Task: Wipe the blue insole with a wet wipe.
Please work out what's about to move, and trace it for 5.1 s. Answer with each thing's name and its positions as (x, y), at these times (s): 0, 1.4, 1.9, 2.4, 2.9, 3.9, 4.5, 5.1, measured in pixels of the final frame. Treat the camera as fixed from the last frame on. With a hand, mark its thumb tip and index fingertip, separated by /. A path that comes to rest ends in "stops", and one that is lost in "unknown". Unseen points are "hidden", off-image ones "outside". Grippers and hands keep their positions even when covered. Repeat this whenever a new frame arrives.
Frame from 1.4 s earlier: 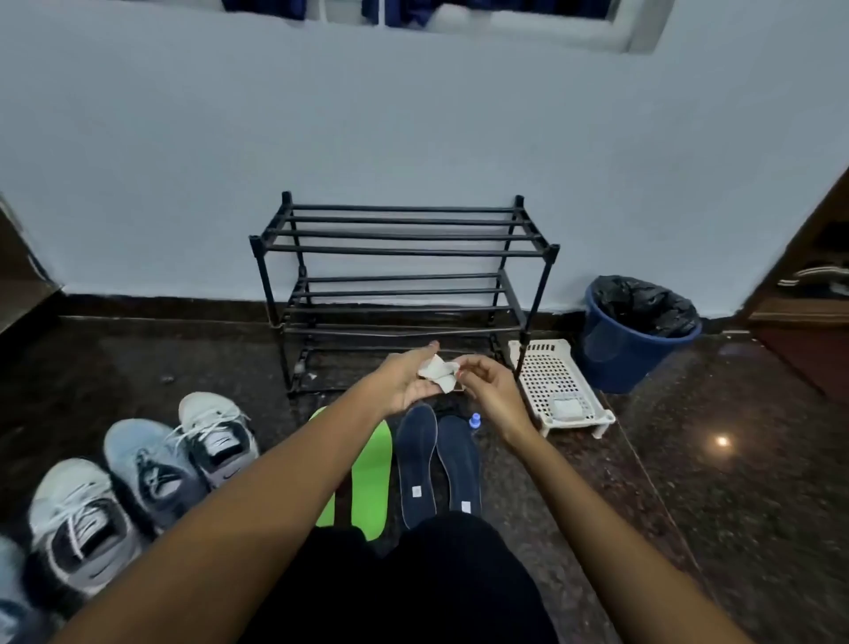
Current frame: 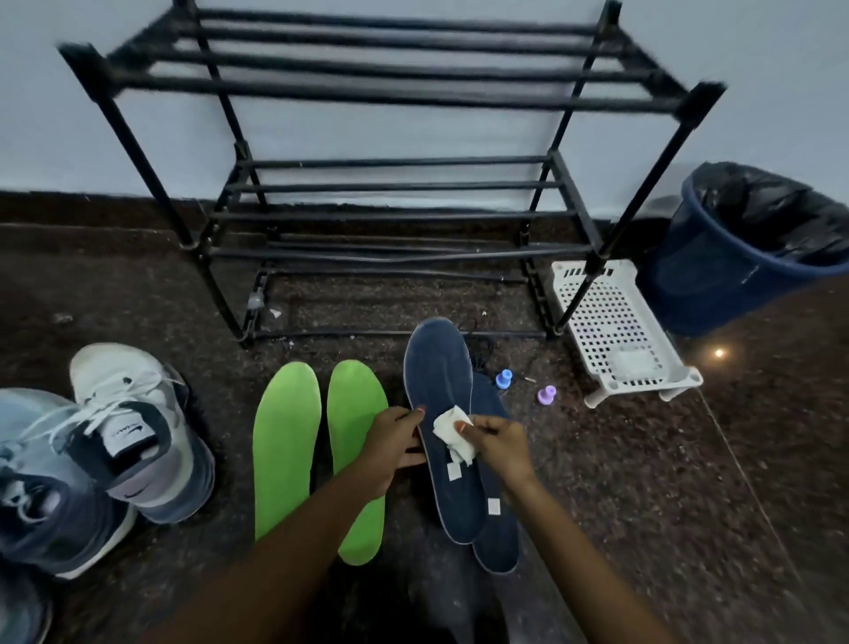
navy blue insole: (446, 428) hidden hidden outside hidden hidden outside outside
white wet wipe: (455, 433) (464, 339) (480, 261) (511, 245) (501, 279) (482, 345) (561, 271) (466, 357)
left hand: (424, 409)/(430, 418) (273, 336)/(549, 378) (320, 278)/(543, 328) (381, 281)/(562, 332) (406, 279)/(530, 336) (377, 273)/(568, 343) (387, 278)/(559, 349) (371, 279)/(544, 341)
right hand: (457, 427)/(453, 424) (481, 388)/(482, 340) (511, 273)/(485, 235) (532, 256)/(510, 241) (435, 340)/(419, 326) (501, 348)/(481, 335) (581, 272)/(555, 265) (485, 360)/(463, 353)

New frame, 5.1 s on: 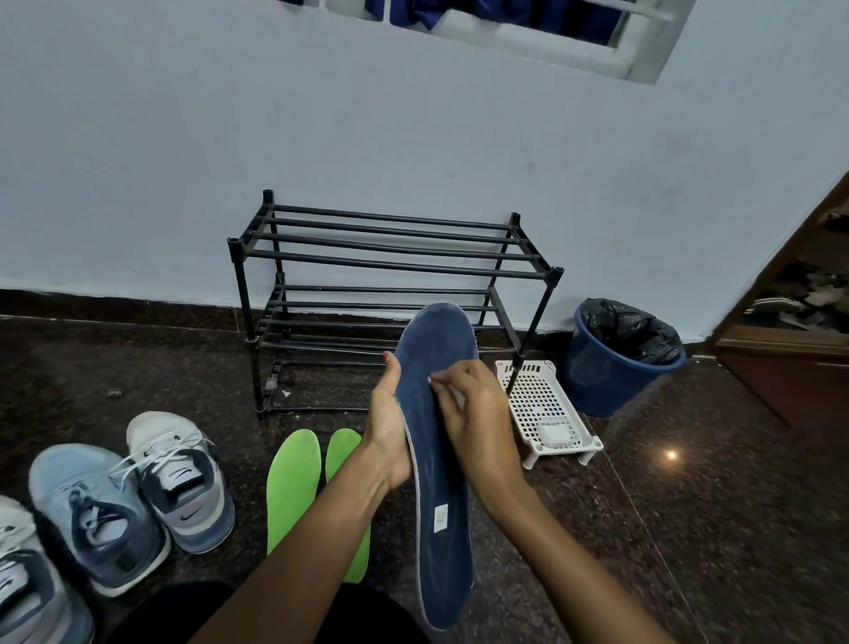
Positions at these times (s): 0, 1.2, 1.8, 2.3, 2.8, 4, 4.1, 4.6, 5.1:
navy blue insole: (436, 455) (429, 443) (427, 447) (431, 444) (430, 451) (432, 451) (425, 449) (422, 450) (415, 449)
white wet wipe: (432, 380) (436, 374) (427, 380) (449, 364) (448, 384) (446, 391) (435, 400) (430, 404) (423, 419)
left hand: (399, 350)/(459, 373) (378, 341)/(446, 365) (375, 344)/(441, 368) (378, 345)/(445, 368) (384, 347)/(447, 371) (379, 345)/(448, 371) stops
right hand: (439, 381)/(431, 379) (443, 375)/(435, 373) (437, 384)/(426, 377) (456, 368)/(445, 360) (435, 376)/(423, 372) (432, 384)/(420, 380) (422, 393)/(410, 391) (418, 398)/(406, 394) (410, 414)/(395, 408)

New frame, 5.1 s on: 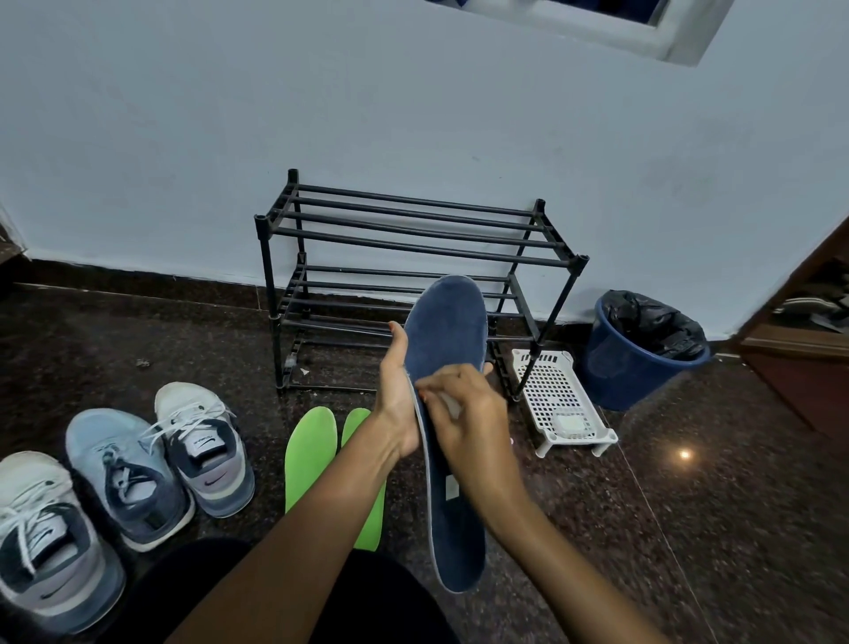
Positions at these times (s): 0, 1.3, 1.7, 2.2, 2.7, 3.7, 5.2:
white wet wipe: (444, 398) (462, 382) (461, 383) (463, 388) (454, 402) (446, 417) (455, 396)
left hand: (402, 321)/(464, 353) (392, 320)/(459, 346) (393, 319)/(462, 346) (393, 320)/(461, 345) (390, 318)/(457, 340) (390, 316)/(452, 332) (389, 312)/(459, 332)
right hand: (432, 393)/(418, 386) (443, 377)/(432, 371) (441, 374)/(436, 363) (445, 382)/(436, 376) (435, 395)/(426, 391) (424, 407)/(414, 403) (435, 390)/(430, 376)

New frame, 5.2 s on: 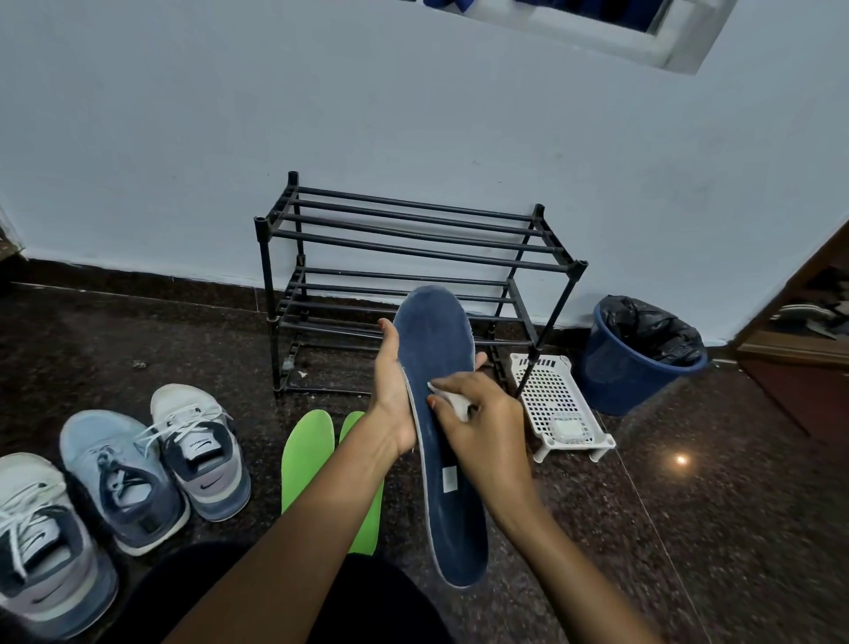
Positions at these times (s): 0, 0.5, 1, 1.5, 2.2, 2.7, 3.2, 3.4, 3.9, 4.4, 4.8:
navy blue insole: (435, 430) (441, 422) (437, 404) (445, 404) (453, 402) (445, 397) (447, 399) (443, 402) (444, 399) (439, 400) (433, 402)
white wet wipe: (454, 401) (459, 387) (446, 381) (455, 358) (473, 350) (463, 346) (460, 348) (440, 372) (442, 367) (434, 372) (426, 377)
left hand: (389, 316)/(459, 336) (449, 337)/(476, 361) (409, 314)/(478, 348) (416, 323)/(472, 350) (415, 327)/(470, 350) (408, 323)/(463, 347) (410, 324)/(465, 349) (411, 326)/(467, 349) (408, 325)/(465, 347) (407, 321)/(461, 347) (402, 322)/(458, 350)
right hand: (434, 394)/(429, 381) (448, 382)/(437, 366) (438, 393)/(437, 359) (457, 363)/(449, 355) (479, 352)/(468, 344) (469, 349)/(459, 341) (465, 350)/(455, 342) (446, 372)/(437, 367) (448, 369)/(437, 362) (438, 373)/(427, 366) (436, 378)/(423, 370)

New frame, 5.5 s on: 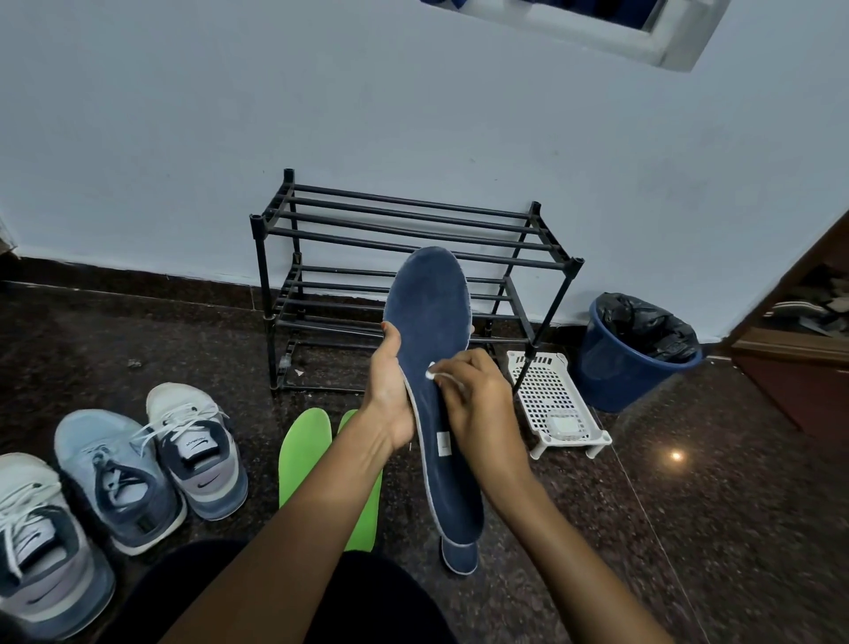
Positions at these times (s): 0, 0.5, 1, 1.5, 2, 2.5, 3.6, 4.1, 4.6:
white wet wipe: (432, 373) (425, 380) (424, 384) (415, 387) (414, 394) (409, 408) (411, 408) (414, 401) (415, 400)
right hand: (441, 373)/(426, 371) (436, 383)/(423, 380) (427, 388)/(419, 389) (422, 394)/(410, 392) (416, 399)/(407, 401) (413, 411)/(402, 415) (417, 409)/(402, 404) (419, 400)/(406, 396) (421, 400)/(407, 393)

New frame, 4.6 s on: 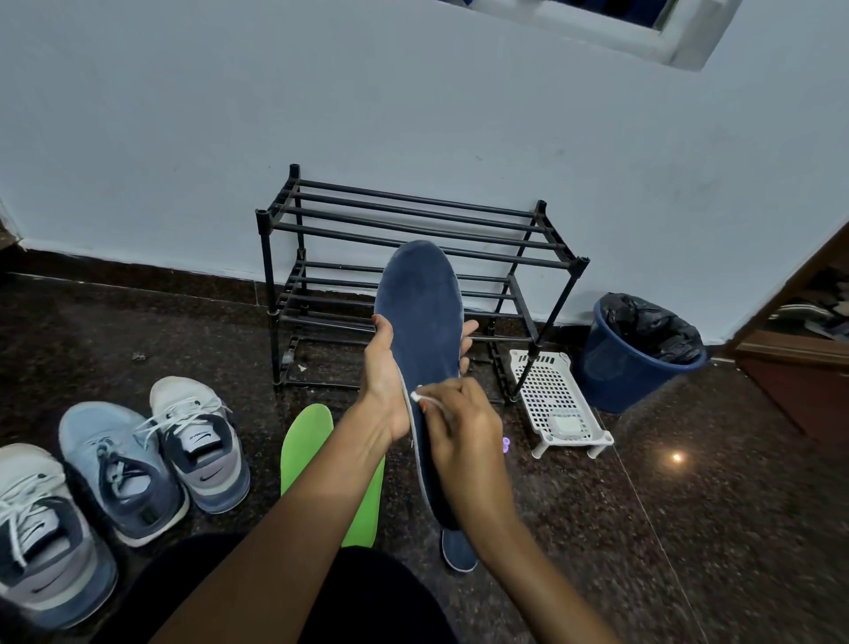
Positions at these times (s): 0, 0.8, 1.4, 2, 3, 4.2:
navy blue insole: (427, 374) (435, 374) (435, 365) (434, 361) (426, 358) (410, 352)
white wet wipe: (419, 397) (465, 376) (448, 359) (438, 367) (421, 383) (429, 366)
left hand: (381, 311)/(456, 324) (444, 318)/(472, 333) (412, 321)/(460, 340) (410, 323)/(459, 342) (396, 316)/(450, 329) (384, 311)/(447, 324)
right hand: (425, 397)/(411, 389) (456, 369)/(447, 359) (455, 360)/(444, 353) (446, 365)/(436, 361) (427, 382)/(419, 378) (439, 363)/(426, 357)

